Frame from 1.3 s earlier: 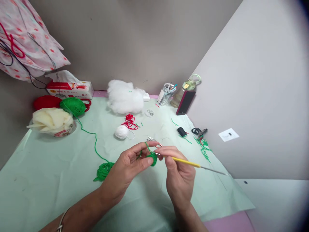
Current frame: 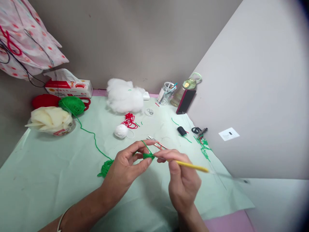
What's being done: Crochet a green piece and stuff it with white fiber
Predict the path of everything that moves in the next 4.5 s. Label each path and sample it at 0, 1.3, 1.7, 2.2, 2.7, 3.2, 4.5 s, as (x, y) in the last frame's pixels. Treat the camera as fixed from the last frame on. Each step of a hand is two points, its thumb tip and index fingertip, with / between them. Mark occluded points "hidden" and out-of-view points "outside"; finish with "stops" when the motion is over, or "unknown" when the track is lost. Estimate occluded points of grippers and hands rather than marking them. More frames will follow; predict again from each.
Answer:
yellow-handled crochet hook: (190, 166) (184, 152) (190, 157) (163, 193) (185, 160) (184, 161) (176, 178)
right hand: (169, 159)/(159, 156) (169, 150)/(162, 151) (173, 154)/(164, 156) (156, 166)/(148, 162) (167, 156)/(160, 156) (168, 155)/(160, 155) (159, 162)/(152, 157)

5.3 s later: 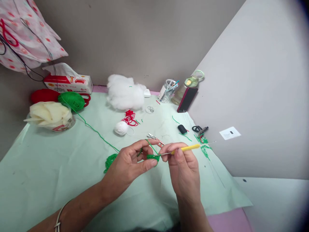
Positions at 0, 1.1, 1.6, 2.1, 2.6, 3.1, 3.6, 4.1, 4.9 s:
yellow-handled crochet hook: (185, 149) (191, 158) (187, 152) (186, 152) (178, 193) (186, 160) (184, 157) (186, 150) (161, 193)
small green crochet piece: (153, 159) (153, 163) (148, 165) (156, 160) (152, 158) (152, 158) (153, 160) (155, 162) (149, 157)
left hand: (159, 160)/(160, 143) (155, 157)/(160, 144) (153, 159)/(163, 146) (158, 156)/(160, 143) (157, 157)/(156, 140) (158, 155)/(156, 139) (156, 152)/(159, 142) (157, 160)/(161, 145) (152, 157)/(155, 143)
right hand: (176, 147)/(168, 152) (175, 155)/(168, 156) (178, 150)/(170, 155) (177, 150)/(167, 153) (164, 167)/(154, 163) (165, 155)/(158, 153) (170, 152)/(162, 152) (177, 147)/(168, 152) (154, 165)/(146, 162)

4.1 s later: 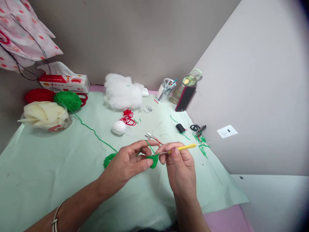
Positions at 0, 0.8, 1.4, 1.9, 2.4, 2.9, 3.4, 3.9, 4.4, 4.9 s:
yellow-handled crochet hook: (182, 148) (158, 192) (183, 156) (181, 156) (186, 151) (177, 189) (186, 158) (194, 169) (203, 174) (179, 223)
small green crochet piece: (153, 161) (146, 156) (151, 159) (150, 159) (152, 161) (148, 159) (154, 163) (149, 158) (153, 164) (159, 187)
left hand: (154, 159)/(158, 144) (150, 157)/(153, 142) (156, 157)/(155, 138) (157, 162)/(158, 142) (156, 161)/(158, 143) (151, 158)/(155, 143) (159, 159)/(159, 141) (153, 157)/(154, 140) (159, 161)/(161, 146) (164, 173)/(167, 159)
right hand: (174, 146)/(165, 151) (151, 164)/(143, 161) (168, 152)/(159, 154) (168, 153)/(160, 155) (176, 149)/(166, 152) (158, 169)/(150, 162) (173, 155)/(164, 155) (173, 162)/(163, 161) (179, 165)/(170, 163) (167, 184)/(162, 182)

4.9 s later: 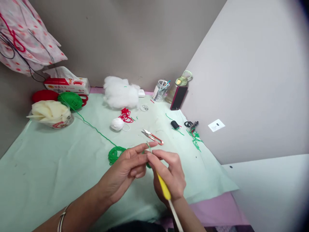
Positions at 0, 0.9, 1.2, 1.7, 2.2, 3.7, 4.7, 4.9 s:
yellow-handled crochet hook: (164, 186) (195, 197) outside (193, 230) (197, 227) outside (178, 203) (180, 222)
small green crochet piece: (149, 162) (150, 210) (144, 206) (146, 221) (138, 211) (143, 209) (141, 219) (148, 218)
left hand: (153, 151)/(157, 142) (155, 207)/(158, 180) (149, 203)/(151, 181) (149, 216)/(149, 183) (145, 208)/(149, 188) (146, 210)/(146, 179) (144, 222)/(151, 189) (150, 219)/(152, 188)
right hand: (157, 162)/(151, 156) (181, 192)/(168, 200) (168, 229)/(155, 229) (170, 215)/(158, 222) (168, 209)/(158, 213) (146, 217)/(134, 221) (168, 202)/(159, 207) (160, 209)/(152, 209)

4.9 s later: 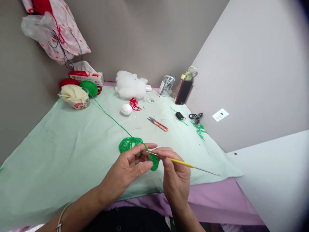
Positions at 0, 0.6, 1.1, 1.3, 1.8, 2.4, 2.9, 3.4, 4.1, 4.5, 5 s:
yellow-handled crochet hook: (180, 162) (163, 188) (194, 157) (185, 155) (183, 157) (177, 162) (180, 165) (181, 151) (184, 161) (170, 192) (180, 157)
small green crochet piece: (154, 162) (148, 164) (145, 153) (147, 157) (148, 158) (153, 161) (149, 156) (146, 157) (145, 156) (145, 154) (150, 161)
left hand: (155, 161)/(157, 144) (153, 153)/(153, 141) (149, 148)/(151, 139) (149, 149)/(150, 143) (150, 152)/(149, 150) (154, 153)/(155, 141) (154, 157)/(153, 140) (151, 158)/(152, 142) (148, 157)/(151, 143) (151, 155)/(150, 140) (153, 156)/(154, 142)
right hand: (164, 156)/(157, 154) (156, 162)/(149, 157) (175, 152)/(167, 150) (173, 151)/(165, 151) (167, 152)/(160, 152) (160, 154)/(155, 152) (163, 155)/(158, 153) (169, 150)/(161, 153) (165, 157)/(157, 158) (154, 164)/(145, 161) (167, 153)/(159, 155)

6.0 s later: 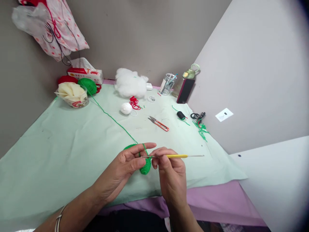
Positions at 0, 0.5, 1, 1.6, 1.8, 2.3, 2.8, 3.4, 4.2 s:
yellow-handled crochet hook: (175, 156) (175, 152) (184, 155) (190, 182) (190, 167) (174, 206) (158, 204) (181, 166) (183, 161)
small green crochet piece: (146, 166) (147, 166) (144, 165) (144, 163) (143, 162) (142, 162) (147, 162) (147, 165) (153, 168)
left hand: (147, 156)/(154, 144) (149, 164)/(154, 144) (148, 161)/(153, 146) (149, 162)/(151, 145) (149, 162)/(151, 146) (147, 160)/(151, 146) (153, 162)/(151, 142) (151, 163)/(153, 143) (153, 165)/(158, 148)
right hand: (161, 154)/(155, 155) (165, 151)/(159, 154) (169, 157)/(160, 159) (165, 170)/(157, 168) (171, 164)/(163, 165) (152, 176)/(144, 171) (150, 172)/(142, 168) (162, 160)/(155, 161) (164, 157)/(159, 157)

